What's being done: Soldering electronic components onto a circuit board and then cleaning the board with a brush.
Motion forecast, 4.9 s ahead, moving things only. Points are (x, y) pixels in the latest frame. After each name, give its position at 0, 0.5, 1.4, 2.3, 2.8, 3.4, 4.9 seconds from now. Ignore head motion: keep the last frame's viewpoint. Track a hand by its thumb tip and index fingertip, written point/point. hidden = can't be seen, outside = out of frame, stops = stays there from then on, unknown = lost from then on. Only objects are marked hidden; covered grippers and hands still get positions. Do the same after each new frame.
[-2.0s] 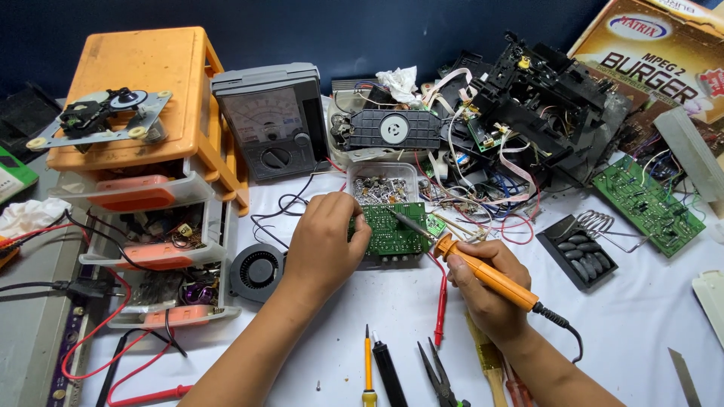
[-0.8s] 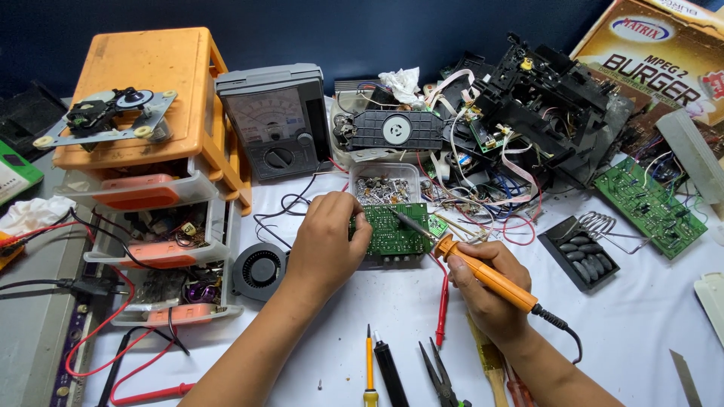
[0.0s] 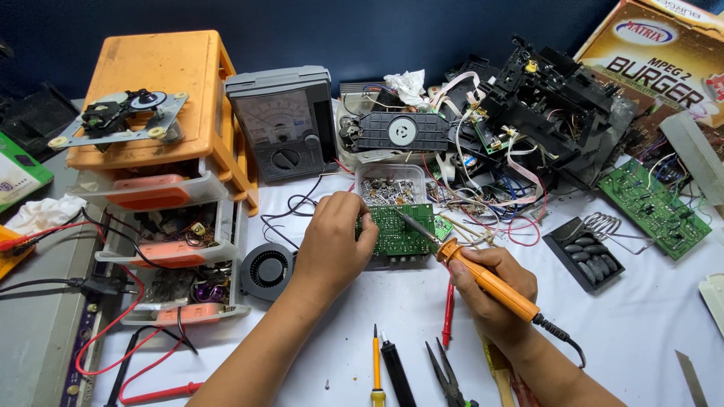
orange soldering iron: (474, 271) (471, 273) (454, 285) stops
right hand: (457, 264)/(465, 254) (454, 267)/(462, 256) (434, 276)/(450, 267) (434, 277)/(450, 268) stops

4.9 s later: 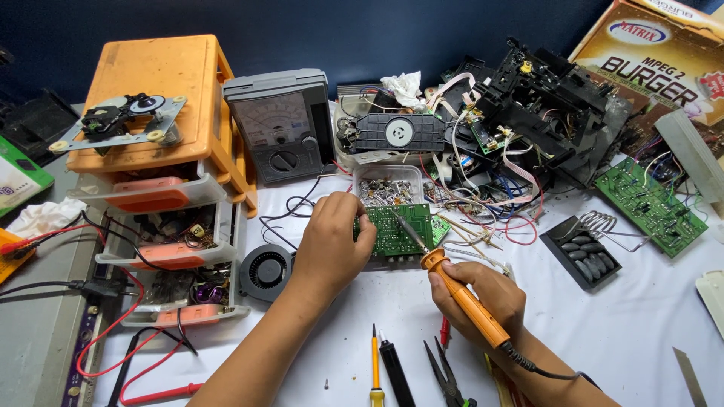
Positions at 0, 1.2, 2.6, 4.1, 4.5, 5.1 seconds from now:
orange soldering iron: (452, 284) (452, 283) (454, 284) (472, 270) (467, 273) (466, 273)
right hand: (435, 278)/(449, 271) (433, 277)/(448, 269) (436, 278)/(451, 271) (454, 267)/(461, 256) (447, 271)/(452, 255) (449, 270)/(453, 254)

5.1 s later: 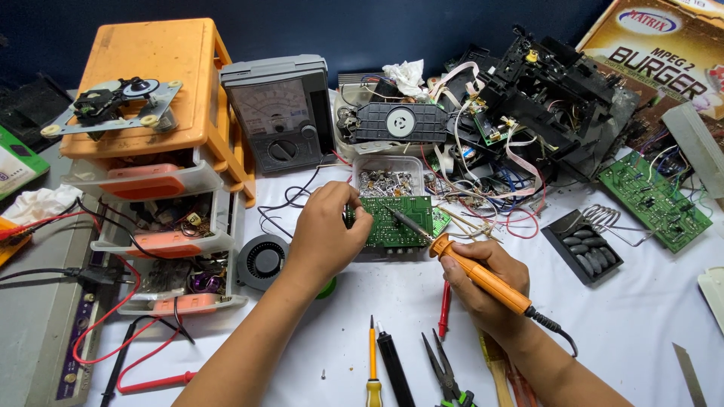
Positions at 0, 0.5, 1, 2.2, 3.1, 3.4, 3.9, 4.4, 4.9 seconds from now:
orange soldering iron: (466, 266) (465, 266) (461, 269) (460, 271) (485, 266) (504, 262) (516, 263) (521, 256) (521, 212)
left hand: (358, 213)/(354, 213) (358, 213)/(355, 214) (358, 213)/(355, 214) (356, 211)/(351, 212) (352, 206)/(348, 207) (350, 206)/(348, 207) (338, 202)/(341, 196) (331, 201)/(333, 204) (332, 205)/(334, 207)
right hand: (449, 263)/(454, 247) (447, 262)/(453, 249) (443, 264)/(451, 252) (441, 265)/(452, 253) (468, 259)/(476, 250) (487, 253)/(496, 246) (497, 253)/(501, 245) (504, 248)/(513, 243) (505, 203)/(510, 200)

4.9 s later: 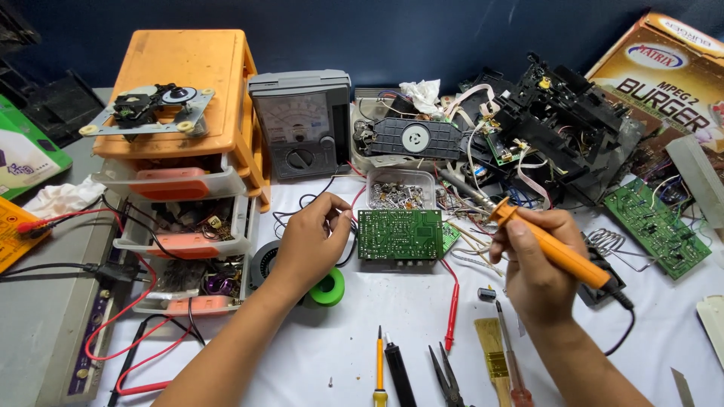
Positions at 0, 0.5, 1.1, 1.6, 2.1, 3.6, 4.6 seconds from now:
orange soldering iron: (532, 234) (481, 264) (479, 270) (478, 273) (471, 271) (475, 273) (499, 264)
left hand: (346, 216)/(348, 218) (350, 220)/(352, 222) (350, 220)/(350, 222) (356, 220)/(356, 220) (352, 221)/(350, 222) (362, 220)/(363, 222) (349, 221)/(351, 218)
right hand: (516, 225)/(521, 222) (463, 262)/(469, 252) (463, 263)/(467, 255) (462, 264)/(467, 258) (455, 263)/(461, 256) (460, 262)/(467, 258) (479, 251)/(484, 248)

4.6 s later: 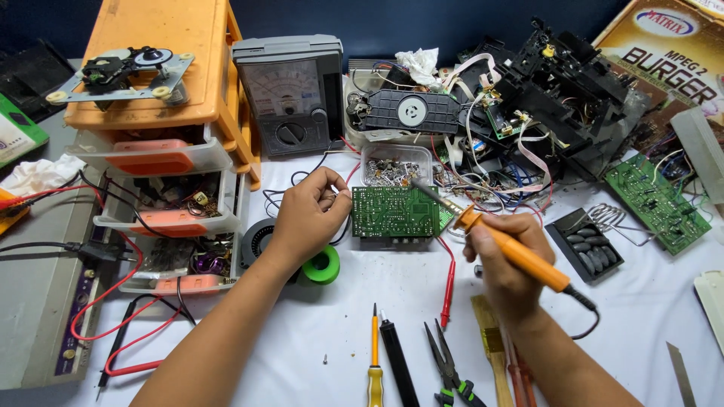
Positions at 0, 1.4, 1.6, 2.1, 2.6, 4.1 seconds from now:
orange soldering iron: (498, 240) (501, 256) (501, 259) (512, 257) (514, 256) (520, 228)
right hand: (478, 227)/(483, 224) (486, 246)/(488, 238) (487, 249)/(490, 243) (498, 245)/(498, 238) (501, 242)/(500, 235) (502, 219)/(501, 212)

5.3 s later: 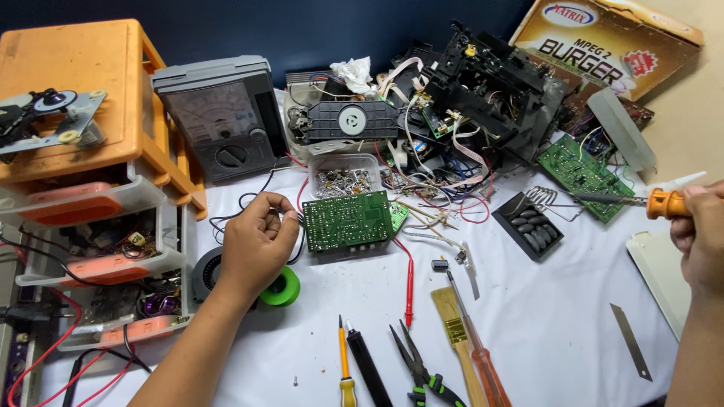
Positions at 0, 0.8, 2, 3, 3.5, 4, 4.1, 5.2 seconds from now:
orange soldering iron: (677, 203) (639, 219) (629, 225) (607, 222) stops
green spool of solder wire: (279, 286) (288, 274) (299, 338) (280, 332) (267, 346) stops
wooden-handled paintbrush: (457, 335) (457, 335) (457, 335) (449, 328) (438, 318) (447, 293) (439, 289) (446, 265)
left hand: (293, 216)/(291, 220) (303, 263)/(305, 243) (294, 346)/(293, 339) (303, 362)/(305, 316) unknown
right hand: (694, 188)/(702, 203) (610, 196)/(615, 206) (612, 209)/(618, 210) (473, 354)/(449, 346) (453, 335)/(444, 334) (473, 322)/(446, 296) (468, 302)/(441, 289) (418, 278)/(411, 268)

